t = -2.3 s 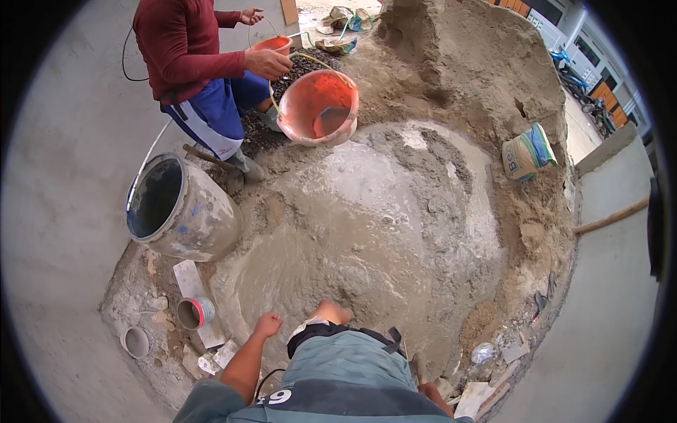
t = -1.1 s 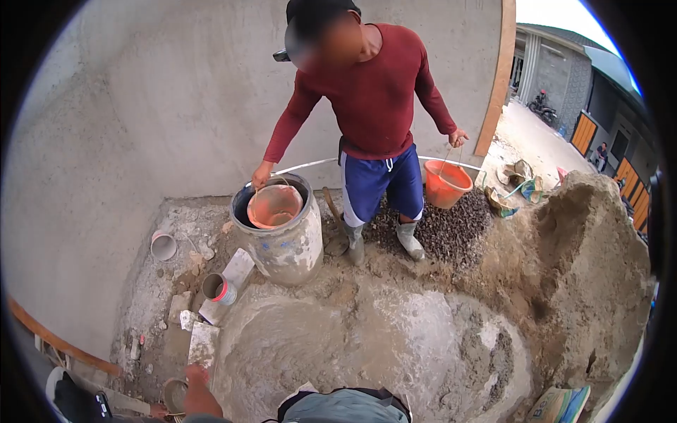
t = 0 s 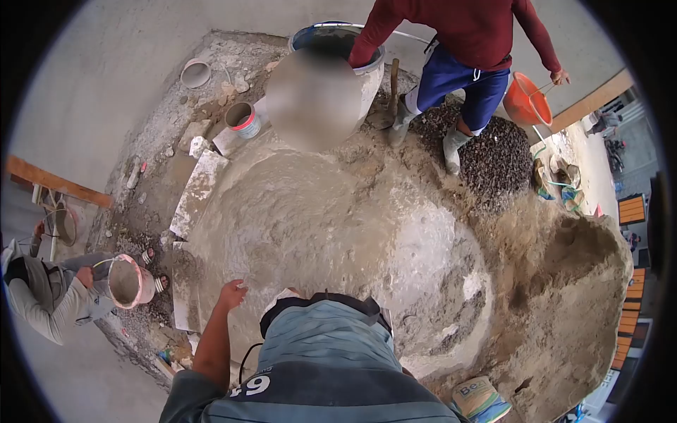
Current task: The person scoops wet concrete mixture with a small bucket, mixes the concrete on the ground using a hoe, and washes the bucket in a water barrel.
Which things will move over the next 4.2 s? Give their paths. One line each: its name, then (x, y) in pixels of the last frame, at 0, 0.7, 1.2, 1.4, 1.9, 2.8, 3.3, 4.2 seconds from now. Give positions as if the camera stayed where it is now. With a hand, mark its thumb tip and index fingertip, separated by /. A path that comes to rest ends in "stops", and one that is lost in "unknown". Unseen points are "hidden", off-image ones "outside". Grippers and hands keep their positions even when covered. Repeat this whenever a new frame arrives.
wooden-handled hoe: hidden hidden (424, 250) (404, 206) (372, 205) (351, 244) (377, 199) (338, 251)
left hand: (242, 291)/(244, 286) (253, 277)/(253, 274) (398, 258)/(391, 254) (402, 227)/(395, 224) (365, 228)/(365, 232) (324, 284)/(318, 281) (368, 227)/(368, 229) (306, 298)/(301, 297)
right hand: (393, 372)/(398, 373) (387, 378)/(389, 381) (417, 235)/(421, 239) (404, 190)/(405, 193) (373, 192)/(375, 196) (337, 241)/(339, 245) (381, 184)/(380, 186) (321, 250)/(324, 250)

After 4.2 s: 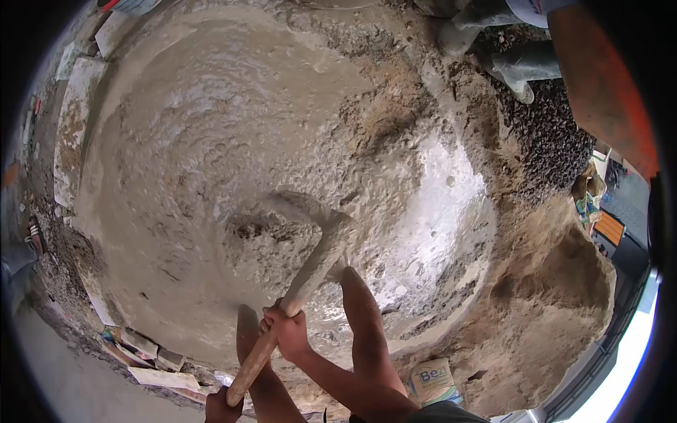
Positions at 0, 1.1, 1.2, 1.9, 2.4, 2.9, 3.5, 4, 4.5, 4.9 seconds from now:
wooden-handled hoe: (305, 283) (251, 334) (293, 309) (303, 257) (230, 344) (358, 201) (271, 313) (444, 171) (405, 245) (329, 278)
left hand: (249, 387)/(239, 377) (211, 407)/(207, 402) (248, 378)/(239, 368) (262, 349)/(264, 343) (183, 397)/(179, 387) (314, 282)/(309, 267) (225, 411)/(218, 401) (429, 246)/(422, 238) (375, 330)/(368, 321) (281, 367)/(275, 356)
right hand: (267, 309)/(275, 311) (241, 323)/(244, 327) (278, 303)/(282, 307) (311, 225)/(317, 230) (209, 347)/(214, 346) (371, 156)/(371, 159) (254, 318)/(256, 322) (449, 129)/(448, 131) (406, 210)/(404, 213) (320, 275)/(322, 278)

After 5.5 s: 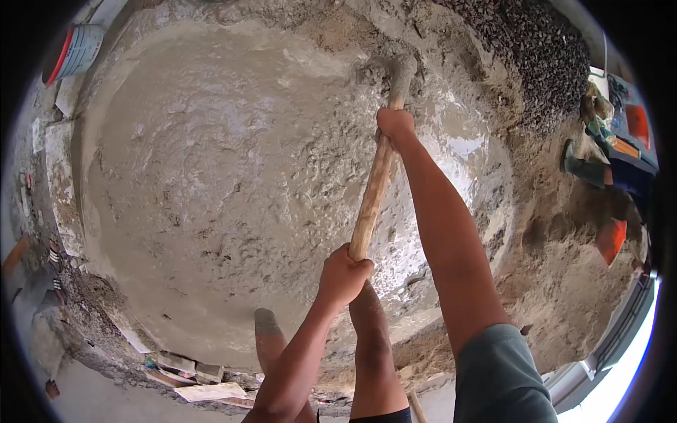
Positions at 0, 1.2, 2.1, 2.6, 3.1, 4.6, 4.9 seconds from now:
wooden-handled hoe: (384, 157) (350, 199) (359, 145) (290, 288) hidden (445, 127) (478, 138)
left hand: (372, 262)/(366, 254) (328, 307)/(322, 297) (319, 239)/(310, 229) (277, 375)/(268, 366) unknown
right hand: (385, 116)/(383, 124) (352, 166)/(350, 171) (368, 103)/(373, 109) (289, 256)/(290, 260) unknown

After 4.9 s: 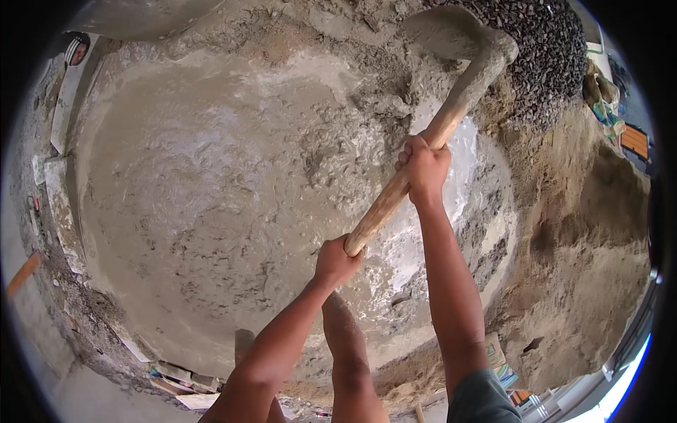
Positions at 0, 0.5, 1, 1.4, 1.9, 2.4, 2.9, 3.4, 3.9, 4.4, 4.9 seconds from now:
wooden-handled hoe: (432, 140) (334, 196) (268, 310) (388, 144) (273, 245) (125, 306) (86, 223) (110, 300) (71, 220) (91, 271) (123, 229)
left hand: (366, 248)/(360, 238) (322, 313)/(322, 312) (266, 417)/(255, 407) (358, 272)/(343, 261) (231, 350)/(230, 351) (99, 379)/(102, 372) (94, 309)/(97, 301) (134, 395)/(134, 383) (79, 285)/(83, 284) (114, 375)/(119, 363) (132, 324)/(134, 320)
right hand: (408, 137)/(408, 140) (339, 168)/(339, 175) (255, 315)/(260, 316) (380, 115)/(378, 120) (282, 221)/(282, 229) (123, 301)/(124, 305) (95, 199)/(95, 203) (105, 305)/(106, 305) (79, 195)/(79, 198) (101, 279)/(103, 279) (134, 202)/(138, 207)

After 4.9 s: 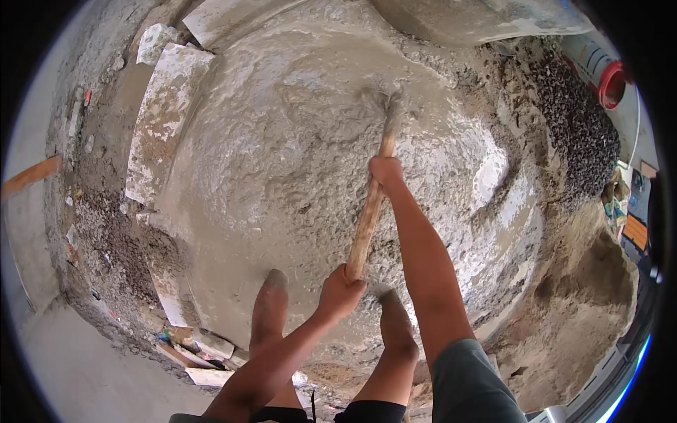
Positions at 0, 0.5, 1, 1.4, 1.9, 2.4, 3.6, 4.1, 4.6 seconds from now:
wooden-handled hoe: (378, 185) (424, 317) (353, 232) (424, 240) (368, 268) (275, 242) (443, 231) (240, 258) (382, 275)
left hand: (361, 283)/(357, 279) (458, 394)/(447, 392) (184, 221)/(187, 214) (294, 311)/(286, 298) (341, 351)/(327, 355) (158, 340)/(155, 320) (391, 306)/(381, 299) (178, 341)/(173, 331) (179, 395)/(182, 381)
right hand: (373, 163)/(372, 169) (390, 284)/(389, 287) (332, 218)/(331, 219) (409, 222)/(408, 230) (362, 250)/(361, 253) (274, 221)/(276, 224) (438, 213)/(440, 217) (254, 232)/(256, 234) (361, 262)/(367, 268)

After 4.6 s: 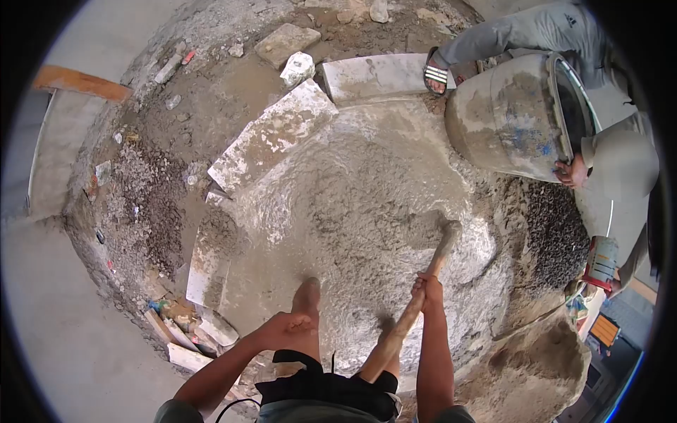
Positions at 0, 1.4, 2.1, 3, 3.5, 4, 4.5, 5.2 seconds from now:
wooden-handled hoe: (425, 286) (359, 406) (403, 397) (412, 403) stops
left hand: (308, 333)/(306, 325) (304, 317)/(299, 315) (363, 388)/(358, 385) (351, 395)/(348, 391) (313, 381)/(310, 379) (327, 375)/(323, 373) (326, 376)/(322, 374) (364, 374)/(357, 372)
right hand: (417, 278)/(419, 281) (343, 420)/(345, 416) (389, 408)/(389, 405) (406, 413)/(403, 413) (408, 413)/(405, 412) stops

